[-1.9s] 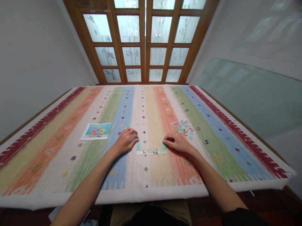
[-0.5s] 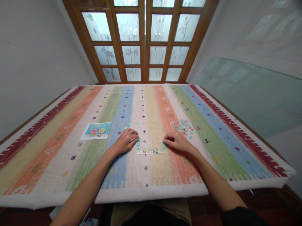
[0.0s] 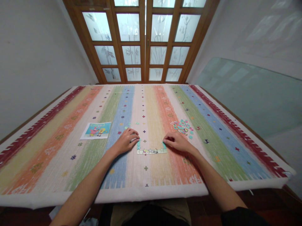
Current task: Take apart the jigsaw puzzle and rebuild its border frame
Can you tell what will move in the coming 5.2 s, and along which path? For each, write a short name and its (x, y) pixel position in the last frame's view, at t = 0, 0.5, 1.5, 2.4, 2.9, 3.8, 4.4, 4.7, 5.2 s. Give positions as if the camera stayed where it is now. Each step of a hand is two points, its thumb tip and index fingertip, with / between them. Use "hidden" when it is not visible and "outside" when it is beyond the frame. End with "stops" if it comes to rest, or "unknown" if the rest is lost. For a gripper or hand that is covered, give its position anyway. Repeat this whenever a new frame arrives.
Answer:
teal puzzle edge piece: hidden hidden hidden (129, 142) (129, 141) (142, 142) (157, 144) (163, 139) (163, 140)
left hand: (138, 140)/(140, 140) (135, 140)/(139, 140) (138, 143)/(139, 142) (122, 133)/(125, 132) (127, 143)/(129, 141) (140, 141)/(142, 142) (149, 143)/(147, 144) (143, 139)/(141, 141) (142, 140)/(141, 142)
right hand: (165, 141)/(165, 144) (166, 150)/(165, 143) (166, 153)/(165, 143) (165, 138)/(166, 142) (168, 132)/(167, 140) (161, 138)/(161, 142) (157, 145)/(155, 144) (163, 139)/(163, 139) (164, 138)/(162, 139)

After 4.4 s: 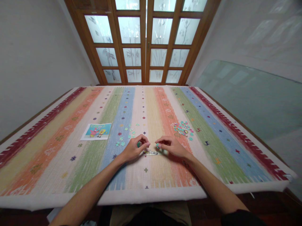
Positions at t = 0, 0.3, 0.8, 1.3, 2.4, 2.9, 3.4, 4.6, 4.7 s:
teal puzzle edge piece: (157, 146) (163, 140) stops
left hand: (149, 144)/(147, 145) (143, 140)/(141, 142) (142, 141)/(141, 143) (141, 142)/(141, 144) (120, 129)/(120, 131) (118, 136)/(119, 136) (117, 145)/(116, 143) (123, 138)/(123, 138) (123, 137)/(123, 137)
right hand: (158, 146)/(155, 145) (164, 140)/(163, 140) stops

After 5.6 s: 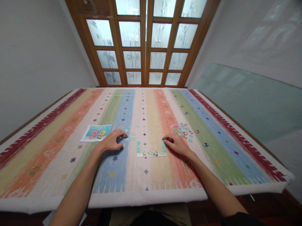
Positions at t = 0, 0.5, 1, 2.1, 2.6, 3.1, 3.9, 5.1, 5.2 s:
teal puzzle edge piece: hidden hidden hidden hidden (126, 133) (130, 139) (147, 144) (162, 138) (162, 138)
left hand: (120, 144)/(126, 138) (123, 146)/(124, 139) (122, 141)/(122, 138) (122, 133)/(123, 131) (124, 134)/(126, 133) (131, 140)/(131, 139) (148, 146)/(145, 146) (129, 132)/(128, 135) (129, 132)/(128, 135)
right hand: (165, 141)/(163, 142) (165, 141)/(163, 142) (165, 141)/(163, 142) (166, 141)/(163, 142) (165, 141)/(163, 142) (165, 140)/(162, 141) (149, 146)/(149, 145) (163, 138)/(161, 139) (163, 139)/(162, 139)

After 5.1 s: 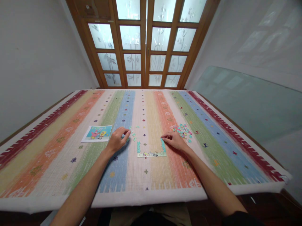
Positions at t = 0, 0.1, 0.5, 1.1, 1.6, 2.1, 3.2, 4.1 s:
teal puzzle edge piece: (161, 139) (161, 139) (162, 139) (162, 139) (162, 139) (162, 139) (163, 142) (163, 145)
left hand: (129, 133)/(129, 136) (129, 133)/(129, 136) (130, 133)/(129, 136) (131, 134)/(130, 137) (132, 135)/(132, 138) (136, 138)/(136, 141) (163, 151)/(163, 143) (164, 151)/(164, 143)
right hand: (163, 139)/(161, 140) (163, 139)/(161, 140) (164, 139)/(162, 140) (163, 140)/(162, 140) (163, 139)/(161, 140) (163, 139)/(162, 140) (166, 147)/(163, 148) (163, 147)/(165, 148)

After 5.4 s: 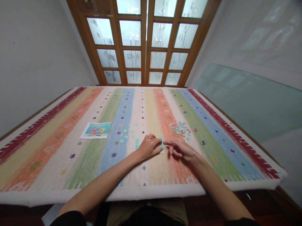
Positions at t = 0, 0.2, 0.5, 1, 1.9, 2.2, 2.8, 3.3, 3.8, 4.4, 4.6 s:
teal puzzle edge piece: (162, 142) (162, 142) (162, 142) (161, 141) (162, 139) (162, 139) (163, 142) (163, 140) (166, 138) (146, 138) (143, 135)
left hand: (162, 149)/(163, 144) (161, 149)/(163, 144) (162, 148)/(162, 142) (161, 148)/(161, 143) (162, 149)/(162, 141) (162, 149)/(162, 140) (162, 149)/(162, 141) (160, 146)/(163, 141) (163, 150)/(163, 151) (133, 142)/(134, 139) (135, 145)/(135, 144)
right hand: (168, 143)/(164, 148) (168, 142)/(163, 146) (166, 145)/(162, 146) (161, 144)/(161, 145) (163, 142)/(163, 143) (165, 141)/(164, 144) (166, 143)/(166, 146) (166, 140)/(166, 143) (167, 137)/(166, 141) (148, 140)/(145, 140) (146, 138)/(142, 138)

